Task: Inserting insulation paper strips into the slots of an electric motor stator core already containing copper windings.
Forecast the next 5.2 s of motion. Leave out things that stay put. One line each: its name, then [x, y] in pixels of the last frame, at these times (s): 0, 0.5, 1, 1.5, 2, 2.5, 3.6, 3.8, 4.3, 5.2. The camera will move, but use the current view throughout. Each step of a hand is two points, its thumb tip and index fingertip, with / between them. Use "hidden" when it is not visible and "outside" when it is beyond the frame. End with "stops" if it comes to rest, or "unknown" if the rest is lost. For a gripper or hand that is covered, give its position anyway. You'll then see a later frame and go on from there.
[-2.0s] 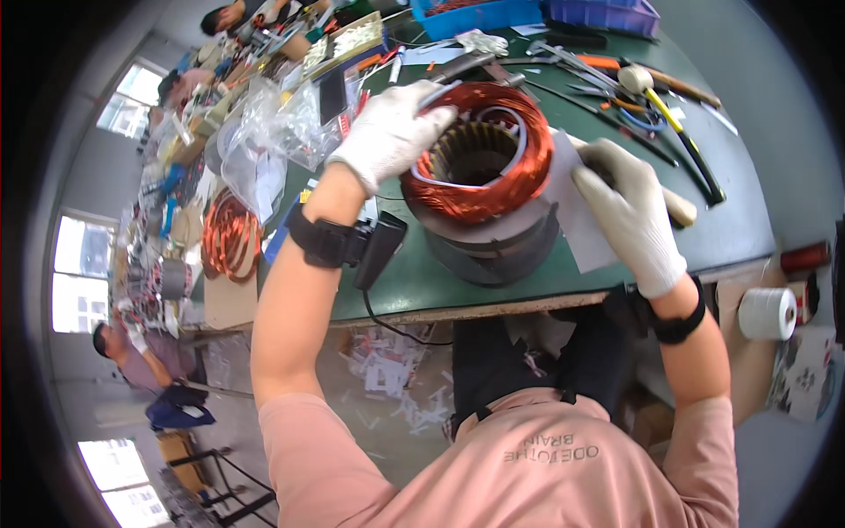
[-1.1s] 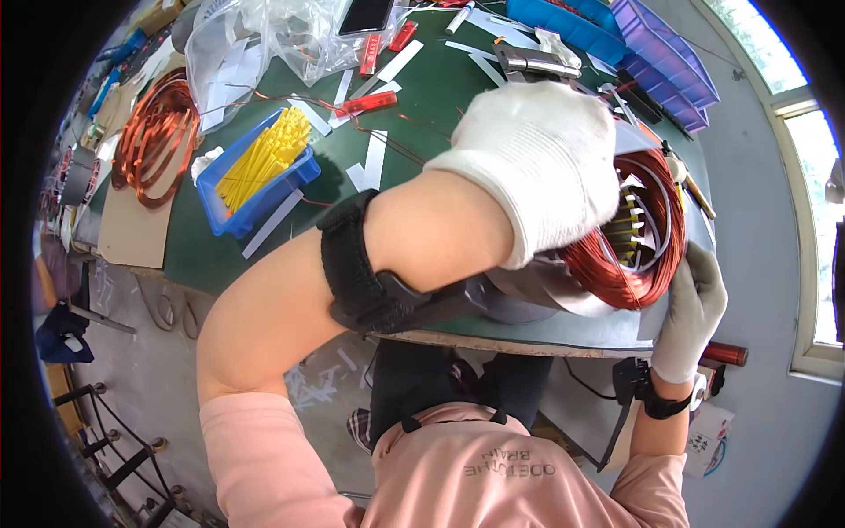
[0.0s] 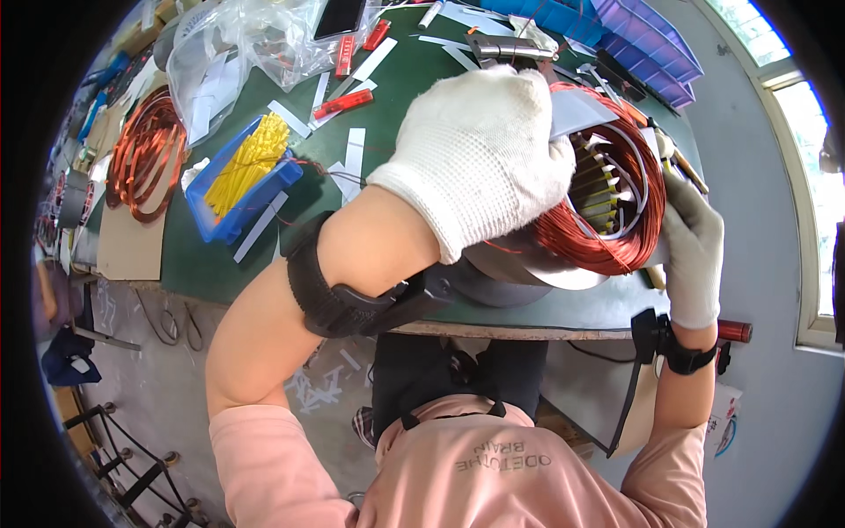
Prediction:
stator core with copper windings: [581, 198] [581, 200] [583, 210] [573, 203] [570, 185] [554, 195] [565, 192] stops
stack of white insulation papers: [581, 112] [580, 110] [590, 116] [581, 108] [557, 97] outside [539, 384] [585, 323] [573, 323] [550, 332]
white insulation paper strip: [656, 165] [666, 215] [656, 153] [649, 140] [627, 106] [668, 184] stops
left hand: [545, 129]/[523, 109] [545, 127]/[521, 109] [549, 127]/[527, 110] [544, 125]/[521, 112] [546, 124]/[511, 106] outside [527, 306]/[564, 308] [541, 341]/[517, 281] [554, 345]/[551, 308] [583, 363]/[573, 318]
right hand: [665, 193]/[650, 171] [669, 179]/[650, 166] [670, 179]/[650, 162] [658, 196]/[649, 167] [654, 154]/[635, 123] [613, 221]/[625, 193] [554, 378]/[556, 364] [588, 327]/[565, 314] [573, 327]/[544, 318] [557, 358]/[538, 363]

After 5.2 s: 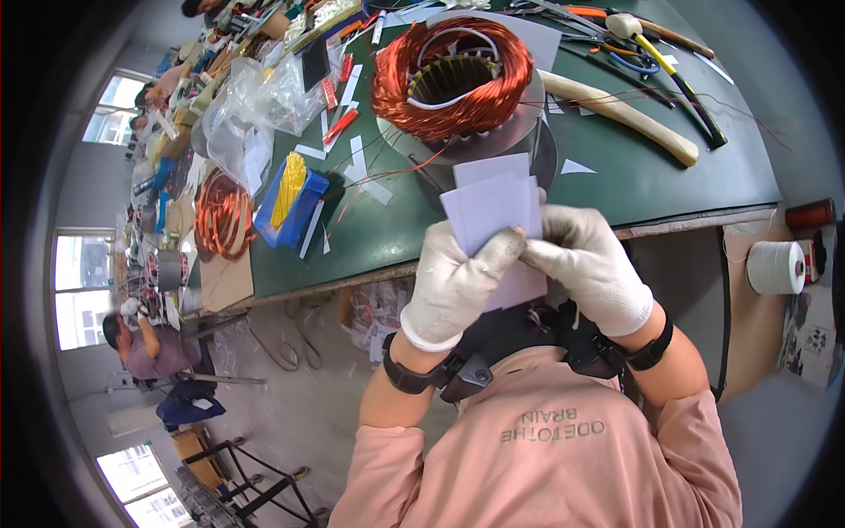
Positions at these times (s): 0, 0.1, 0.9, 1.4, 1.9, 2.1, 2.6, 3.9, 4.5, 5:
stator core with copper windings: [457, 100] [457, 100] [466, 93] [472, 116] [499, 111] [499, 108] [513, 105] [475, 111] [478, 121] [469, 117]
stack of white insulation papers: [495, 218] [465, 194] [447, 119] [434, 12] [466, 1] [463, 0] outside [437, 0] [448, 12] [436, 17]
white insulation paper strip: [528, 257] [524, 235] [538, 92] [544, 90] [558, 68] [563, 90] [528, 27] [480, 20] [506, 31] [514, 37]
left hand: [524, 232]/[528, 201] [505, 218]/[504, 192] [454, 152]/[436, 110] [428, 27]/[445, 15] [444, 22]/[458, 19] [437, 24]/[451, 17] [452, 33]/[459, 22] [437, 14]/[454, 5] [452, 25]/[465, 23] [454, 29]/[466, 24]
right hand: [519, 243]/[513, 257] [523, 217]/[514, 237] [539, 115]/[546, 128] [557, 66]/[548, 63] [564, 56]/[555, 50] [558, 58]/[553, 51] [553, 42]/[544, 37] [522, 28]/[490, 24] [543, 45]/[503, 34] [537, 52]/[526, 52]

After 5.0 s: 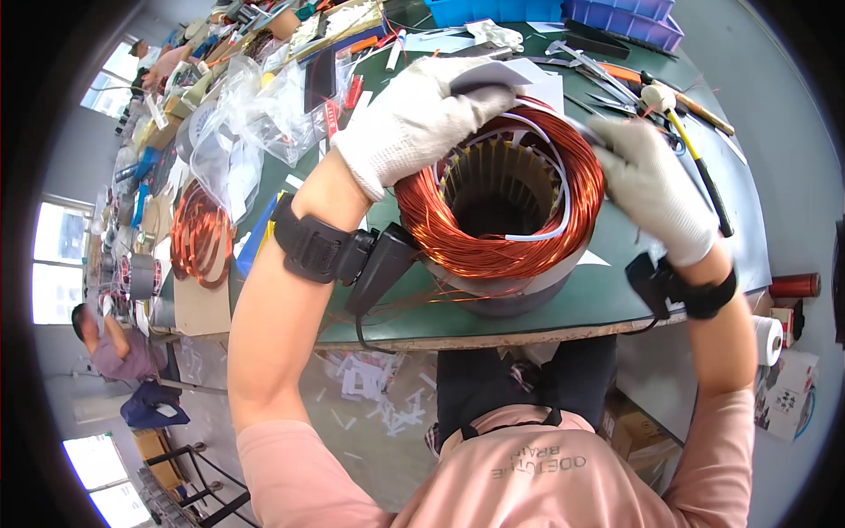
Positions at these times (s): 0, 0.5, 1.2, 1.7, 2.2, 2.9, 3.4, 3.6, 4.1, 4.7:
stator core with copper windings: [499, 201] [494, 197] [495, 192] [494, 185] [494, 185] [494, 185] [498, 190] [494, 202] [521, 204] [541, 205]
stack of white insulation papers: [491, 75] [461, 45] [473, 79] [453, 116] [465, 312] [374, 318] [555, 230] [502, 46] [526, 65] [541, 54]
white insulation paper strip: [541, 90] [541, 90] [588, 48] [676, 152] [543, 312] [584, 304] [602, 260] [612, 241] [623, 209] [598, 156]
white insulation paper strip: [581, 129] [561, 118] [533, 103] [533, 103] [533, 103] [533, 103] [533, 103] hidden hidden hidden
left hand: [512, 99]/[522, 91] [475, 67]/[489, 64] [473, 91]/[482, 79] [435, 163]/[455, 117] [510, 349]/[504, 290] [403, 322]/[401, 265] [529, 245]/[516, 201] [501, 75]/[502, 58] [503, 95]/[519, 68] [517, 91]/[512, 75]
right hand: [595, 148]/[579, 139] [589, 83]/[576, 70] [621, 79]/[612, 66] [669, 181]/[646, 154] [563, 319]/[524, 313] [583, 282]/[564, 293] [586, 210]/[580, 207] [599, 181]/[587, 170] [621, 147]/[610, 129] [617, 163]/[599, 132]

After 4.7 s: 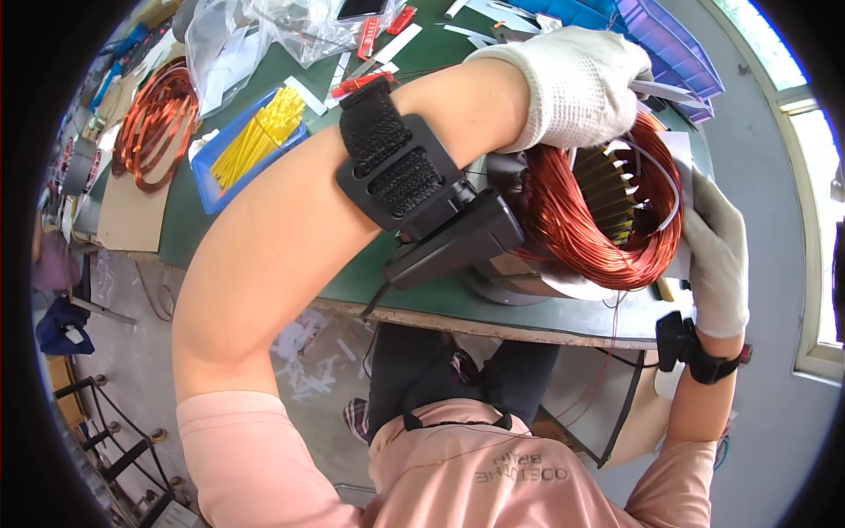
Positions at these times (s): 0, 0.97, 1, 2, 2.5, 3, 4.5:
stator core with copper windings: [591, 211] [600, 222] [601, 220] [575, 204] [565, 204] [560, 200] [543, 184]
stack of white insulation papers: [667, 92] [684, 108] [688, 106] [652, 95] [640, 94] [632, 101] [614, 82]
white insulation paper strip: [681, 198] [684, 174] [683, 162] [655, 143] [651, 149] [654, 162] hidden
left hand: [633, 107]/[622, 89] [651, 127]/[628, 110] [662, 130]/[630, 115] [657, 119]/[650, 118] [640, 131]/[633, 123] [636, 142]/[631, 131] [601, 90]/[621, 74]
right hand: [681, 207]/[665, 174] [695, 193]/[684, 161] [697, 190]/[686, 160] [679, 155]/[661, 119] [666, 156]/[639, 120] [655, 180]/[644, 170] [642, 120]/[641, 107]

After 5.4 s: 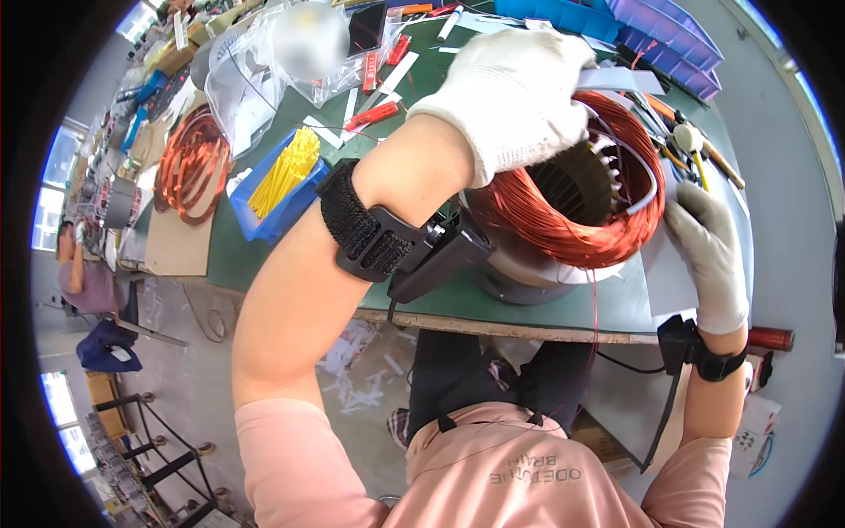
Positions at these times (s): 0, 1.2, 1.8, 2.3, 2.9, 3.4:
stator core with copper windings: [561, 195] [575, 202] [566, 212] [571, 220] stops
stack of white insulation papers: [618, 81] [617, 58] [630, 118] [641, 119] [668, 134] [671, 103]
white insulation paper strip: [667, 264] [668, 240] [674, 222] [660, 225] [667, 229] [671, 231]
left hand: [569, 91]/[564, 71] [589, 75]/[586, 76] [600, 85]/[594, 65] [581, 121]/[553, 110] [652, 155]/[644, 142] [653, 157]/[649, 161]
right hand: [668, 211]/[662, 216] [680, 182]/[665, 160] [683, 175]/[670, 144] [664, 166]/[645, 127] [666, 173]/[651, 151] [671, 171]/[658, 141]

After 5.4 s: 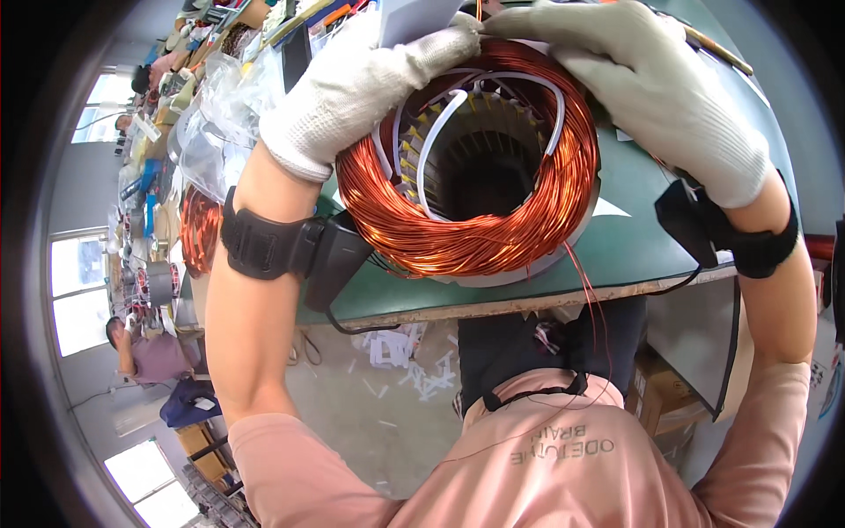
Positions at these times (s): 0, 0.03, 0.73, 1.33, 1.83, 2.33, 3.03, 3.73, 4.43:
stator core with copper windings: [469, 161] [468, 160] [477, 157] [480, 150] [471, 155] [480, 151] [508, 306] stops
stack of white insulation papers: [417, 18] [419, 18] [439, 11] [272, 7] [341, 44] [416, 14] [354, 28] [502, 277] [519, 388]
white insulation paper strip: [535, 48] [543, 48] [562, 50] [423, 38] [423, 38] hidden hidden hidden hidden
left hand: [475, 23]/[475, 0] [479, 27]/[482, 5] [486, 31]/[484, 28] [331, 13]/[350, 16] [382, 50]/[384, 46] [435, 41]/[434, 39] unknown
right hand: [582, 63]/[496, 28] [592, 64]/[506, 30] [580, 67]/[558, 52] [569, 32]/[553, 18] [501, 28]/[495, 21] [570, 61]/[560, 62] outside/[402, 28] [547, 314]/[519, 247] [582, 367]/[590, 364]

